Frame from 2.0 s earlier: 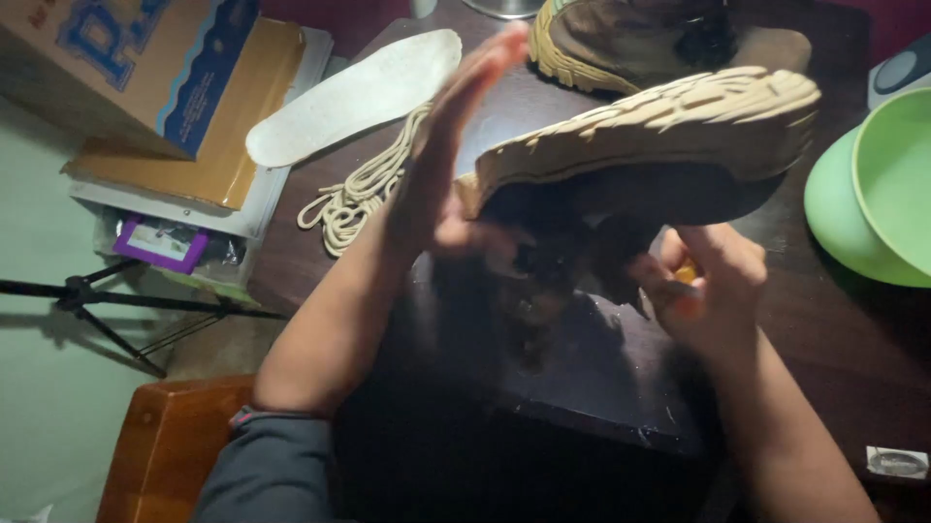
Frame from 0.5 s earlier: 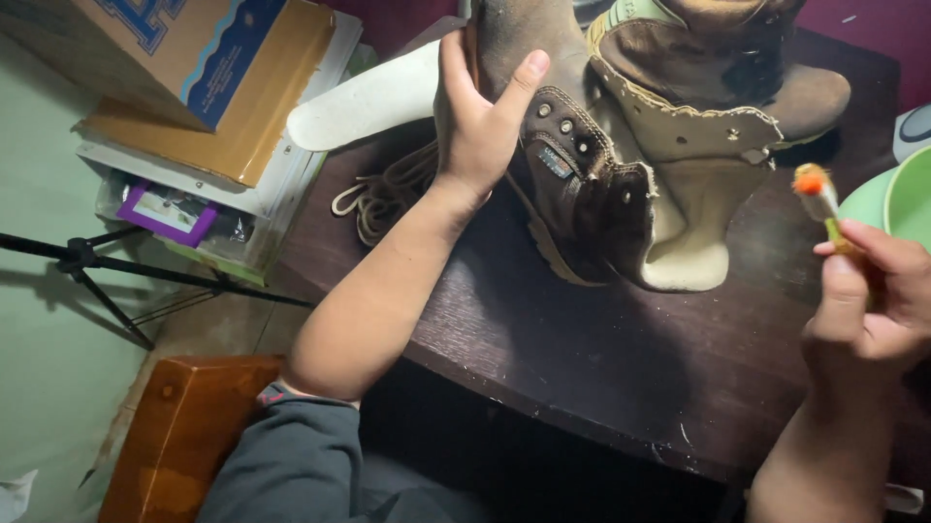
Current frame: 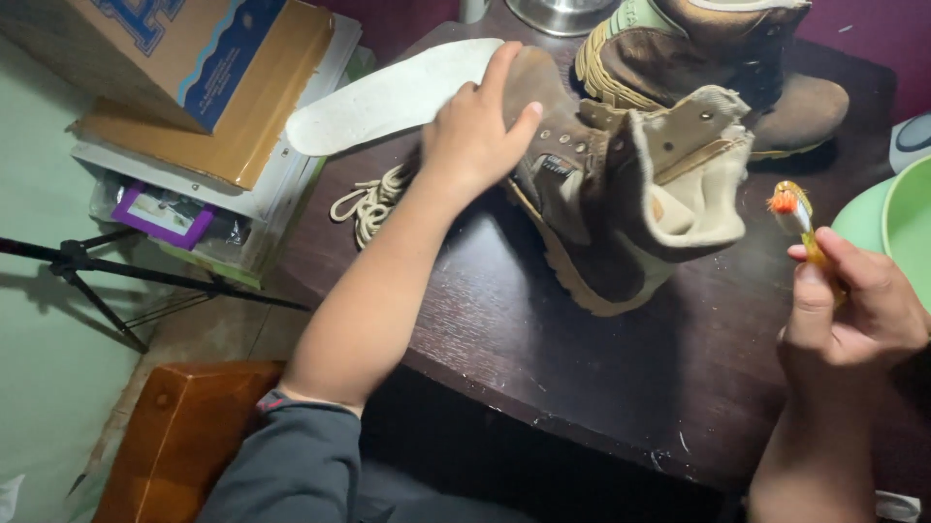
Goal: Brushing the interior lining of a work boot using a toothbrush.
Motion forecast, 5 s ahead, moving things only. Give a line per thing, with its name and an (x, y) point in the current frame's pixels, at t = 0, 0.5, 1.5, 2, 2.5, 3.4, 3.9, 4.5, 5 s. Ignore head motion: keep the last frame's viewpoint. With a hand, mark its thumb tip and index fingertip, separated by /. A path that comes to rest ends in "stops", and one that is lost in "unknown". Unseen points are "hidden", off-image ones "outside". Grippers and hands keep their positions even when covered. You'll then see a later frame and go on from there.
unlaced brown work boot: (618, 182) (606, 199) (616, 224) stops
yellow toothbrush: (820, 261) (849, 253) (859, 247) (852, 235) (926, 235) (864, 250) (880, 198) (889, 260) (867, 250)
left hand: (535, 103)/(518, 47) (539, 239)/(602, 67) (583, 281)/(637, 156) stops
right hand: (815, 256)/(821, 232) (847, 248)/(816, 242) (790, 253)/(774, 254) (771, 240)/(756, 240) (865, 223)/(833, 235) (867, 271)/(773, 258) (830, 192)/(802, 187) (821, 296)/(780, 261) (814, 264)/(776, 252)

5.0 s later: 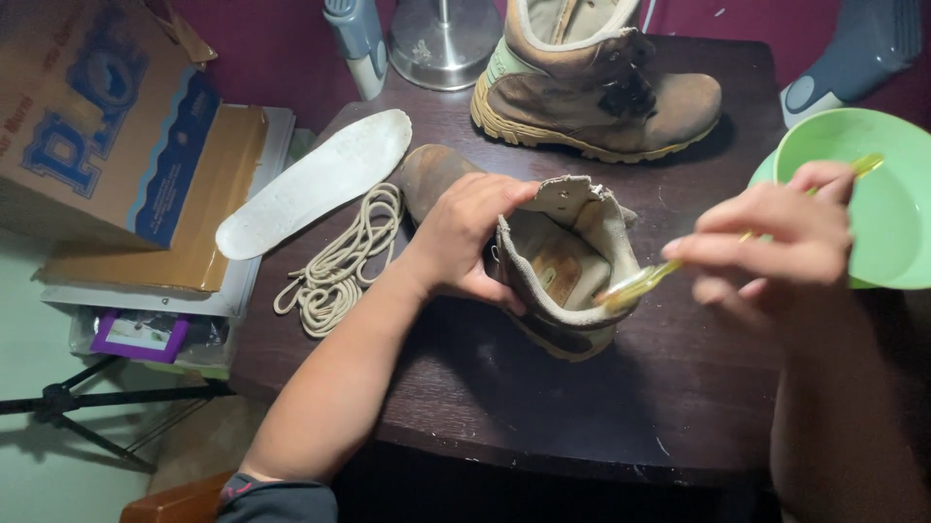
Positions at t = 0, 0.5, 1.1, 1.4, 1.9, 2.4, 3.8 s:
yellow toothbrush: (736, 240) (788, 215) (693, 276) (699, 271) (790, 200) (702, 275) (758, 193)
right hand: (695, 264)/(666, 256) (750, 229)/(724, 203) (649, 290)/(598, 288) (655, 322)/(609, 292) (750, 203)/(728, 199) (655, 305)/(626, 300) (726, 185)/(690, 196)

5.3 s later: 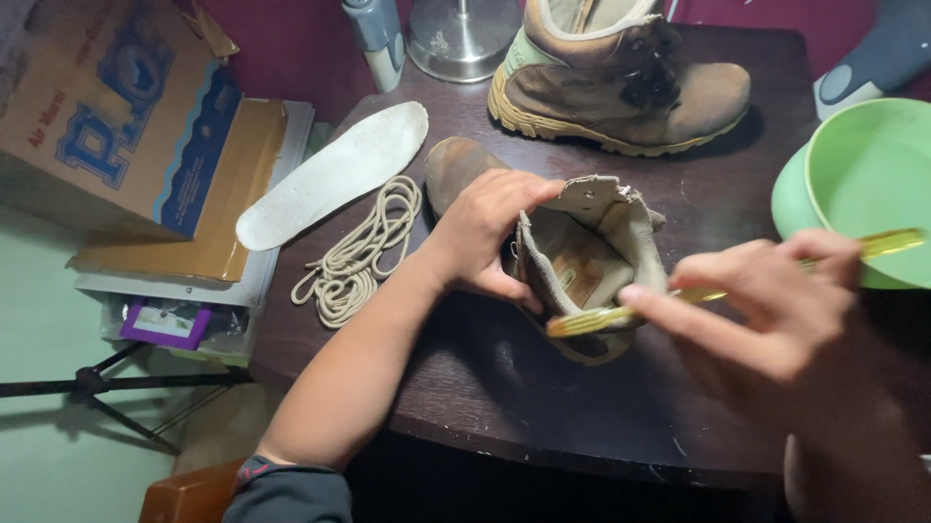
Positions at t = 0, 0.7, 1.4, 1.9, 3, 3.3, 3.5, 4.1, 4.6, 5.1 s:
yellow toothbrush: (732, 285) (698, 127) (680, 221) (679, 225) (750, 216) (661, 204) (654, 160) (768, 228) (694, 174) hidden
right hand: (650, 313)/(622, 296) (632, 157)/(620, 182) (632, 268)/(607, 263) (638, 273)/(616, 274) (700, 250)/(679, 258) (629, 245)/(606, 248) (602, 188)/(586, 188) (723, 257)/(696, 266) (635, 203)/(624, 205) unknown

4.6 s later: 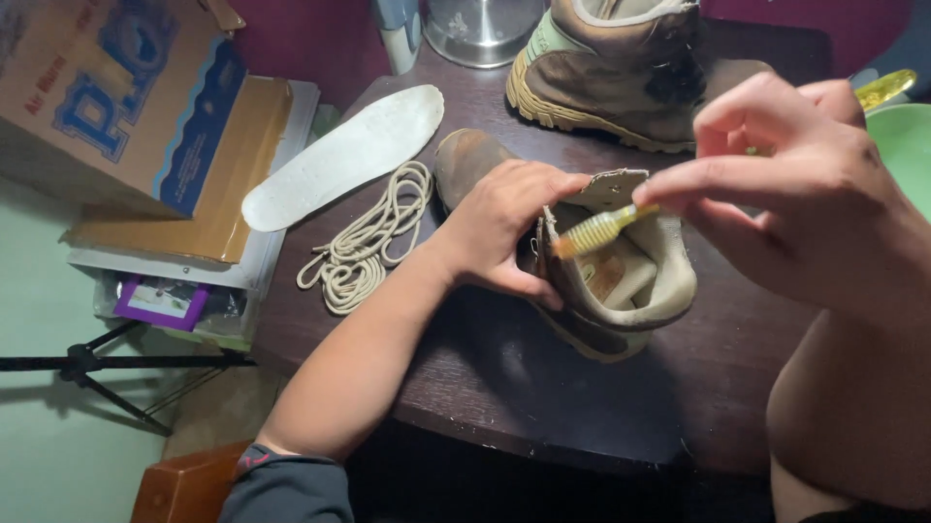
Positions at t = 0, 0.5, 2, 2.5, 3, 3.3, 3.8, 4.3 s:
unlaced brown work boot: (585, 251) (583, 252) (585, 270) stops
yellow toothbrush: (727, 170) hidden (718, 204) (725, 238) (715, 249) (799, 252) (682, 191) (836, 260)

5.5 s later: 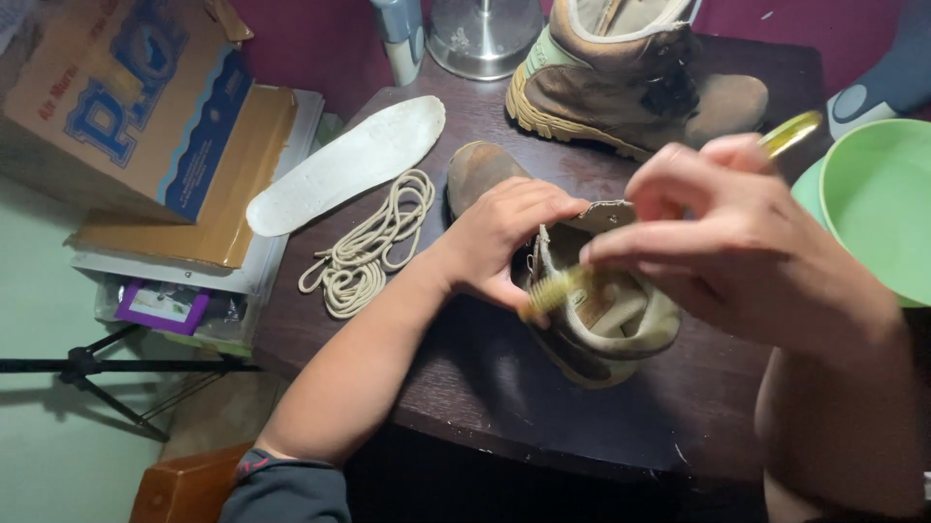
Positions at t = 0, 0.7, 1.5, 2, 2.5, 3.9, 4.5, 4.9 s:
yellow toothbrush: (669, 218) (808, 255) (812, 254) (702, 179) (806, 248) (828, 257) (674, 188) (755, 266)
right hand: (632, 262)/(597, 256) (765, 282)/(728, 292) (784, 280)/(743, 292) (623, 215)/(611, 217) (771, 286)/(737, 300) (792, 294)/(750, 304) (615, 215)/(598, 212) (724, 316)/(686, 320)

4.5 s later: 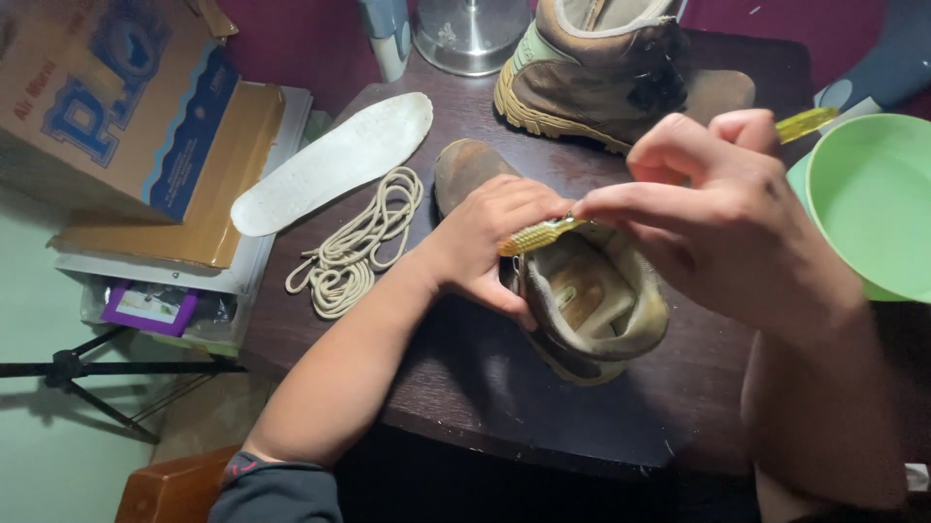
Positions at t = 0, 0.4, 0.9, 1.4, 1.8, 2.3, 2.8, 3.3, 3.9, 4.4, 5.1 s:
yellow toothbrush: (663, 185) (744, 263) (666, 233) (695, 196) (751, 253) (666, 196) (751, 247) (650, 213) (782, 244) (667, 197) (797, 248)
right hand: (604, 213)/(587, 209) (714, 313)/(676, 317) (637, 269)/(610, 273) (645, 237)/(616, 233) (734, 293)/(704, 299) (624, 230)/(599, 228) (705, 285)/(686, 297) (624, 245)/(591, 244) (748, 275)/(720, 291) (627, 233)/(600, 228) (772, 280)/(732, 276)

